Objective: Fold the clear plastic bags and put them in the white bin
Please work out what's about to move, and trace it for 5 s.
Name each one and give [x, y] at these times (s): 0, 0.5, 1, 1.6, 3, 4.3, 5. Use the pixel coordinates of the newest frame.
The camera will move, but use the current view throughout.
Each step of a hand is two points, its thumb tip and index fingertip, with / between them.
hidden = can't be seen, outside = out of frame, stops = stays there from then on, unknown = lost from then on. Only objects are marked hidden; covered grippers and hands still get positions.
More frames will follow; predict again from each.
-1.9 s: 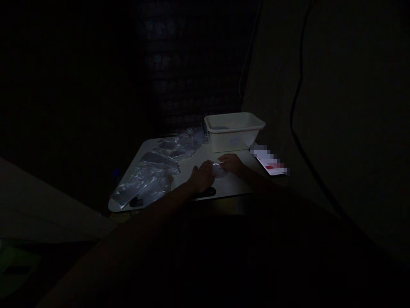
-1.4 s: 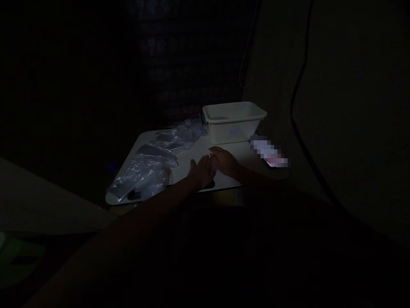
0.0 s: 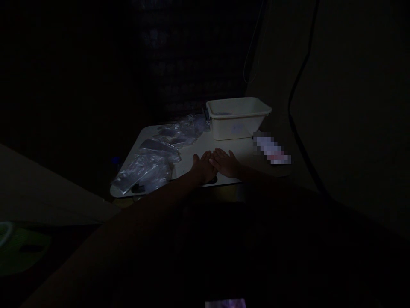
small folded clear plastic bag: hidden hidden hidden [219, 161] [215, 144] [223, 112] [224, 114]
left hand: [217, 167]/[216, 155] [217, 166]/[215, 155] [219, 166]/[216, 155] [217, 161]/[214, 160] [207, 142]/[205, 144] [216, 113]/[215, 121] [223, 107]/[218, 122]
right hand: [211, 161]/[211, 154] [210, 161]/[211, 153] [210, 160]/[211, 155] [220, 153]/[221, 153] [219, 142]/[224, 146] unknown

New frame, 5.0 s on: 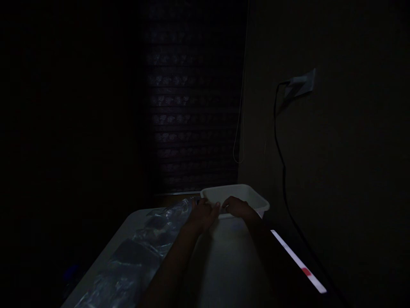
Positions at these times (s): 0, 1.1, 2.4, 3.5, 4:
clear plastic bag: [161, 226] [161, 226] [161, 238] [187, 236] [200, 249]
left hand: [219, 204]/[215, 215] [187, 206]/[188, 203] [139, 245]/[144, 243] [182, 216]/[179, 221] [196, 225]/[197, 216]
right hand: [227, 209]/[222, 209] [229, 193]/[220, 190] [206, 240]/[203, 244] [199, 214]/[200, 215] [216, 212]/[217, 213]

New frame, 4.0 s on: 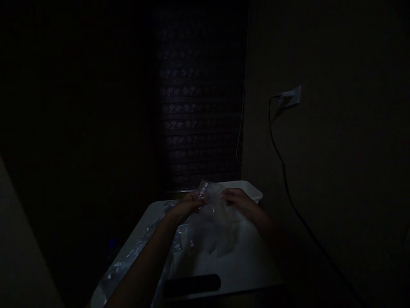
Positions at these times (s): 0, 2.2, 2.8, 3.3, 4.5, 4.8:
clear plastic bag: [211, 217] [215, 244] [215, 247] [214, 251] [216, 249] [214, 247]
right hand: [222, 195]/[223, 197] [245, 250]/[238, 235] [240, 239]/[232, 230] [219, 238]/[216, 229] [234, 231]/[230, 226] [231, 228]/[227, 223]

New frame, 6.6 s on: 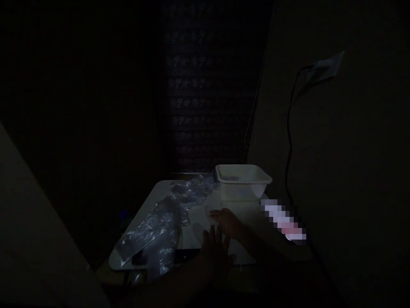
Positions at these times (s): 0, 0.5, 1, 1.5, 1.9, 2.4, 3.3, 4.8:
right hand: [219, 225]/[208, 219] [219, 220]/[209, 214] [234, 214]/[225, 207] [233, 219]/[226, 218] [222, 229]/[217, 228] [223, 240]/[220, 238] [220, 281]/[221, 272] [223, 236]/[218, 223]

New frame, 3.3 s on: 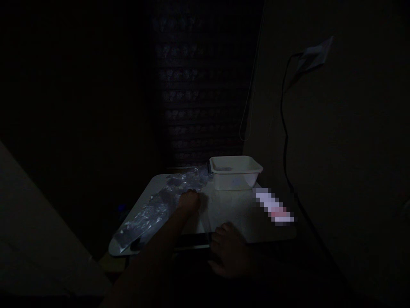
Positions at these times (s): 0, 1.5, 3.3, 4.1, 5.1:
clear plastic bag: [210, 216] [212, 213] [221, 208] [223, 206] [226, 209]
left hand: [198, 199]/[197, 201] [211, 226]/[207, 212] [227, 219]/[222, 220] [227, 219]/[224, 208] [226, 219]/[224, 209]
right hand: [212, 260]/[213, 253] [216, 222]/[212, 211] [242, 198]/[236, 193] [236, 205]/[234, 201] [244, 214]/[240, 216]

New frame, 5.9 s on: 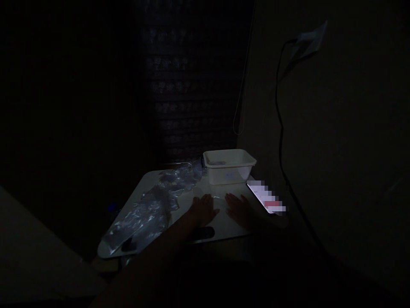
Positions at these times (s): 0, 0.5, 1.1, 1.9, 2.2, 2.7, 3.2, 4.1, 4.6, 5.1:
clear plastic bag: [218, 201] [218, 202] [216, 201] [214, 195] [215, 196] [212, 200] [213, 204] [216, 204] [215, 204] [207, 204]
left hand: [219, 210]/[214, 200] [222, 213]/[218, 201] [203, 246]/[211, 219] [202, 188]/[205, 199] [203, 190]/[204, 199] [199, 209]/[197, 214] [199, 213]/[199, 216] [210, 211]/[207, 199] [212, 217]/[201, 203] [212, 218]/[200, 202]
right hand: [229, 211]/[224, 200] [225, 213]/[221, 203] [232, 207]/[226, 199] [231, 203]/[226, 202] [231, 201]/[229, 206] [228, 200]/[226, 207] [227, 203]/[227, 209] [228, 202]/[225, 201] [231, 196]/[228, 196] [209, 211]/[206, 201]

